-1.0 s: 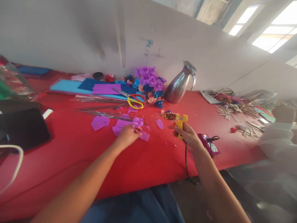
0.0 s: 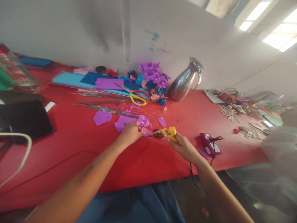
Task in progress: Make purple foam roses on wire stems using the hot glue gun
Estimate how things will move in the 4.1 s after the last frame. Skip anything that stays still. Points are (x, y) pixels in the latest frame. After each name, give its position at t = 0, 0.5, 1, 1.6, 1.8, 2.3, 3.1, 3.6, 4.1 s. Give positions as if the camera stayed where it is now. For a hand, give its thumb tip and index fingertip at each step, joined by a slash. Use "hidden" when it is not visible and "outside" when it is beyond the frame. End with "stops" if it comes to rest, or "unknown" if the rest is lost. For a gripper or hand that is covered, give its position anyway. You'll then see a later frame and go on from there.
purple foam rose: (143, 121) (143, 121) (143, 121) (140, 120) (137, 119) (123, 102) (127, 105) (131, 107) (131, 110)
yellow hot glue gun: (167, 134) (167, 131) (170, 127) (184, 117) stops
purple foam petal: (146, 132) (146, 132) (147, 133) (145, 128) (145, 122) (147, 104) (141, 106) stops
left hand: (142, 133)/(139, 132) (145, 132)/(138, 131) (143, 133)/(139, 132) (143, 128)/(143, 123) (143, 125)/(141, 123) (123, 105)/(127, 109) (135, 113)/(134, 115) (137, 115)/(137, 117) (137, 115)/(138, 116)
right hand: (167, 139)/(168, 141) (167, 137)/(169, 139) (170, 133)/(171, 136) (163, 120)/(160, 116) (144, 126)/(139, 128) (149, 102)/(148, 104) (145, 105)/(143, 107) (142, 106)/(140, 108) (141, 107)/(135, 108)

